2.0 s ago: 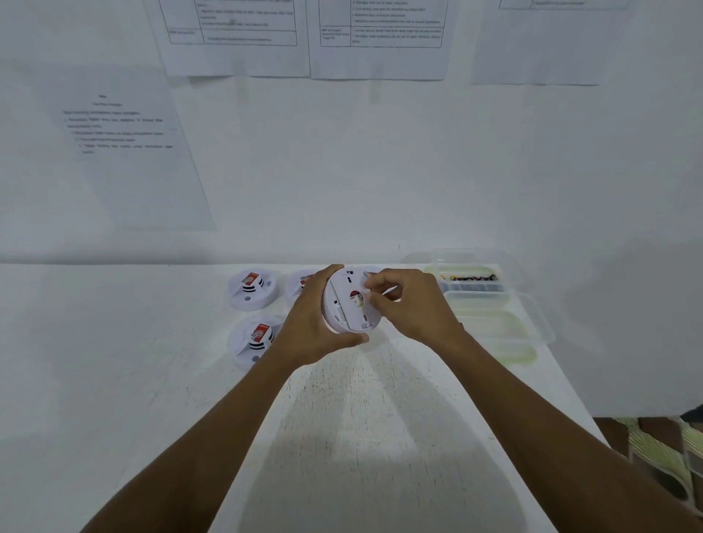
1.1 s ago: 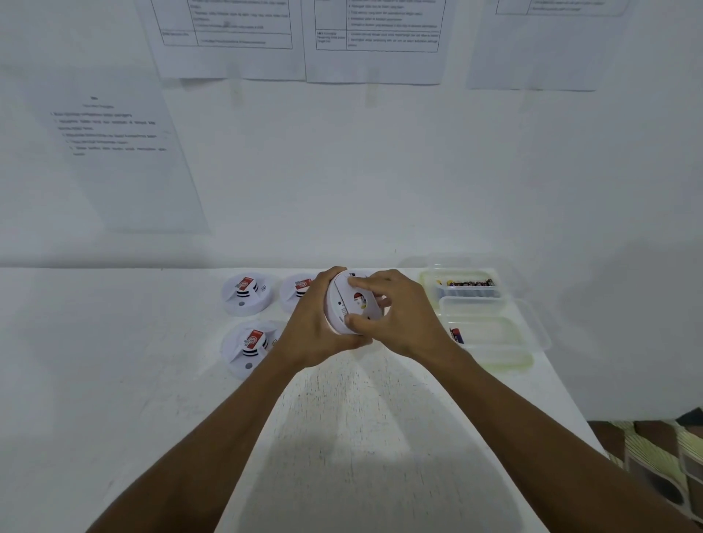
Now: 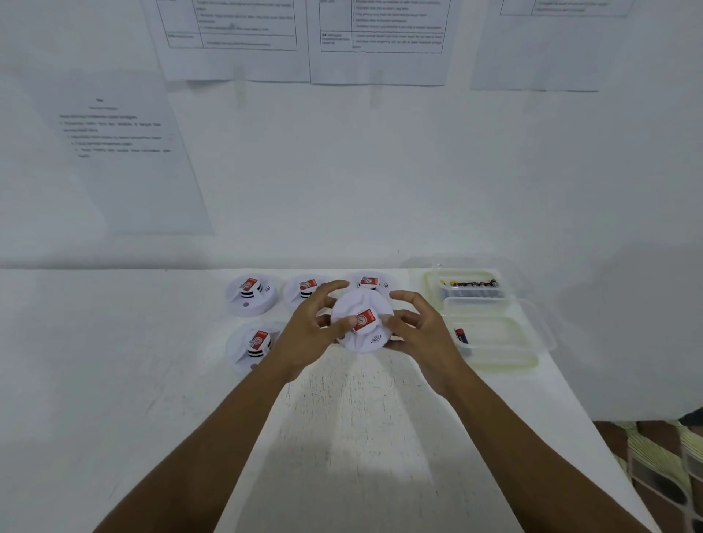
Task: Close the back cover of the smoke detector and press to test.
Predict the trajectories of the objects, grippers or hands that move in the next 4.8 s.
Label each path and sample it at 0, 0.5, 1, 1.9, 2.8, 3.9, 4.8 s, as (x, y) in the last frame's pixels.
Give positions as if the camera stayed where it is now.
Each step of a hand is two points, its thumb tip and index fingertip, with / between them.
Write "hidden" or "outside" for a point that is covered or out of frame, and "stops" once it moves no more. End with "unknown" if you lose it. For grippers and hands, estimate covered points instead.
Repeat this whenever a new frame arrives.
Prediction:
white round smoke detector: (362, 320) (369, 322) (370, 329) (372, 331) (372, 338) (371, 348) (372, 349)
left hand: (357, 315)/(349, 284) (357, 325)/(357, 291) (359, 333)/(356, 306) (360, 335)/(358, 307) (363, 348)/(358, 317) (361, 358)/(356, 326) (361, 359)/(355, 327)
right hand: (382, 316)/(387, 296) (396, 308)/(391, 300) (372, 348)/(385, 311) (372, 346)/(386, 312) (386, 348)/(387, 320) (383, 359)/(386, 330) (384, 360)/(387, 332)

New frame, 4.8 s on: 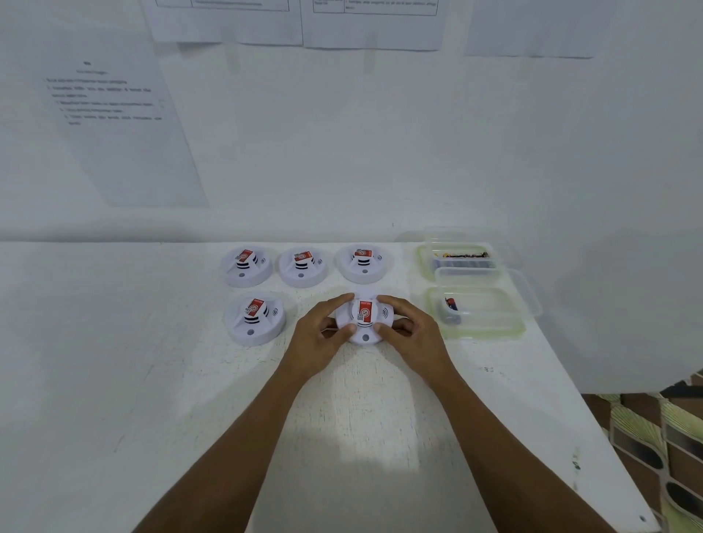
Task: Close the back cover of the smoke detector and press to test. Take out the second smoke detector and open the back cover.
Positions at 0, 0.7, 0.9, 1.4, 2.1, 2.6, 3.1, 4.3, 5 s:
white round smoke detector: (255, 316) (255, 316) (255, 316) (255, 316) (255, 316) (260, 314) (251, 311) (256, 307) (227, 310)
left hand: (354, 323)/(349, 294) (355, 325)/(350, 295) (355, 326)/(350, 294) (360, 325)/(348, 293) (332, 317)/(317, 281) (263, 341)/(253, 298) (238, 322)/(233, 288) (258, 350)/(250, 280) (231, 350)/(221, 282)
right hand: (376, 324)/(380, 298) (377, 325)/(379, 299) (376, 326)/(380, 298) (376, 326)/(384, 296) (377, 316)/(382, 295) (317, 316)/(318, 295) (260, 328)/(267, 299) (235, 324)/(253, 274) (270, 290)/(262, 260)

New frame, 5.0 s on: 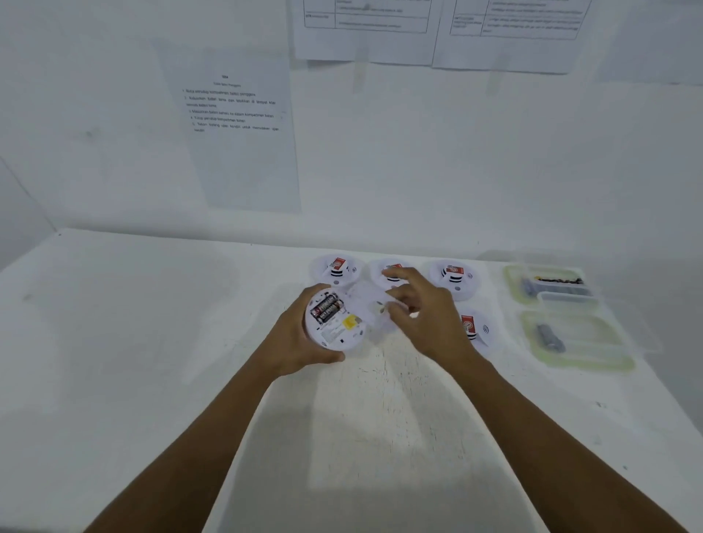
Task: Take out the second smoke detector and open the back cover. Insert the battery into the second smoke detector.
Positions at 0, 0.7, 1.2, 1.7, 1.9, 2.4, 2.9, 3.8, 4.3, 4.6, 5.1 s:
white round smoke detector: (335, 319) (355, 318) (429, 324) (512, 339) (535, 340) (533, 327) (545, 321) (549, 313) (539, 307) (544, 304) (535, 285)
white plastic back cover: (373, 306) hidden hidden (365, 336) stops
black battery: (323, 304) (347, 302) (428, 304) (515, 319) (529, 321) (590, 306) (572, 335) stops
black battery: (328, 312) (352, 310) (433, 313) (511, 325) (529, 328) (519, 317) (531, 312) (541, 305) (591, 317) (578, 335) (577, 336)
left hand: (346, 360)/(334, 292) (363, 360)/(359, 287) (441, 358)/(434, 297) (526, 377)/(511, 304) (548, 377)/(529, 307) (537, 369)/(519, 297) (547, 362)/(533, 292) (559, 351)/(544, 286) (539, 346)/(528, 280) (546, 345)/(533, 278) (539, 323)/(523, 259)
right hand: (388, 305)/(383, 275) (359, 301)/(360, 273) (414, 307)/(431, 269) (502, 322)/(523, 295) (526, 328)/(540, 302) (595, 295)/(606, 281) (578, 326)/(577, 319) (558, 297)/(561, 297) (594, 309)/(597, 305) (579, 327)/(574, 324) (544, 273)/(540, 270)

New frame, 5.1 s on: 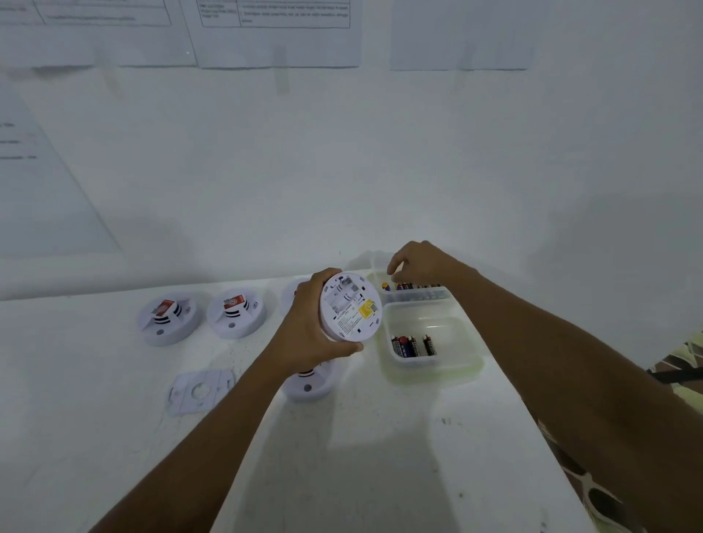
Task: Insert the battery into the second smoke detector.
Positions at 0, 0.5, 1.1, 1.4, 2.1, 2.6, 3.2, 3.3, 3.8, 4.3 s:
white round smoke detector: (350, 307) (342, 303) (351, 308) (338, 314) (338, 302) (340, 302) (337, 324) (338, 325) (244, 363) (95, 386)
blue and yellow battery: hidden hidden (347, 301) (334, 307) (332, 295) (335, 294) (337, 309) (337, 312) (238, 354) (87, 378)
blue and yellow battery: hidden hidden hidden hidden hidden (381, 265) (328, 310) (328, 309) (231, 344) (79, 368)
left hand: (364, 347)/(344, 275) (358, 340)/(337, 273) (370, 345)/(347, 274) (358, 345)/(333, 295) (351, 338)/(333, 272) (353, 336)/(339, 276) (358, 358)/(339, 296) (357, 361)/(333, 299) (264, 408)/(239, 325) (106, 441)/(90, 346)
right hand: (394, 278)/(392, 275) (389, 284)/(385, 278) (356, 286)/(362, 286) (352, 312)/(346, 294) (391, 288)/(390, 273) (380, 255)/(373, 251) (321, 318)/(325, 296) (317, 323)/(338, 280) (273, 329)/(283, 305) (181, 415)/(181, 372)

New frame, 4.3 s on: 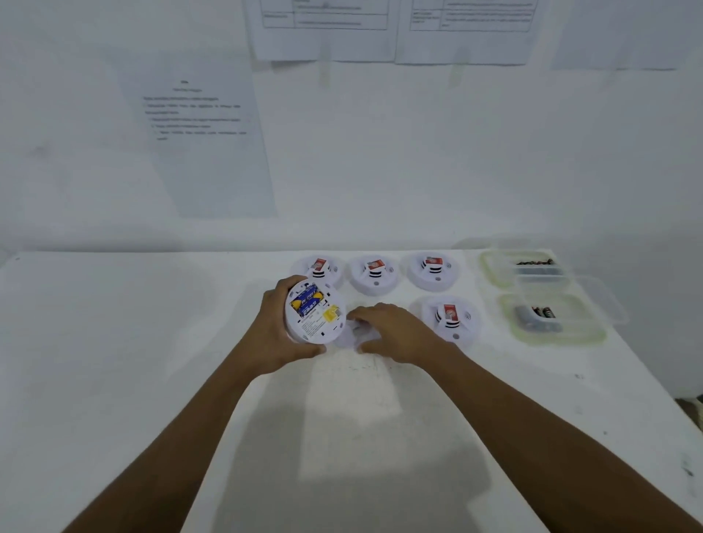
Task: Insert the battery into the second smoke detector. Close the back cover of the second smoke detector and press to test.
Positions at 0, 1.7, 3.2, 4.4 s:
white round smoke detector: (315, 311) (361, 307) (374, 292) (366, 296)
white plastic back cover: (354, 334) (371, 303) hidden hidden
left hand: (327, 352)/(309, 280) (379, 344)/(358, 273) (366, 301)/(358, 270) (356, 305)/(350, 273)
right hand: (357, 348)/(350, 315) (355, 308)/(365, 281) (378, 304)/(387, 270) (366, 310)/(379, 275)

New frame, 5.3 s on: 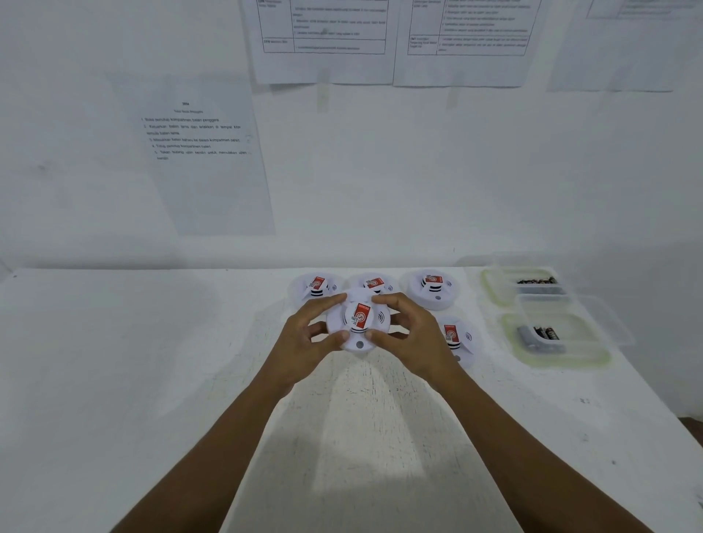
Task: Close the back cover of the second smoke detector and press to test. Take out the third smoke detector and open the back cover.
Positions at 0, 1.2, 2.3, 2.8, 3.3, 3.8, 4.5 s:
white round smoke detector: (358, 321) (356, 326) (356, 327) (354, 329) (348, 342) (346, 338) (352, 349)
white round smoke detector: (316, 288) (316, 288) (316, 288) (316, 288) (316, 288) (316, 288) (336, 278)
left hand: (351, 329)/(344, 295) (349, 337)/(344, 300) (349, 340)/(343, 302) (347, 342)/(341, 307) (350, 347)/(340, 322) (323, 314)/(304, 283) (346, 296)/(326, 258)
right hand: (366, 331)/(373, 300) (363, 335)/(372, 305) (364, 338)/(371, 306) (362, 340)/(369, 310) (357, 351)/(361, 326) (362, 337)/(365, 323) (362, 299)/(365, 273)

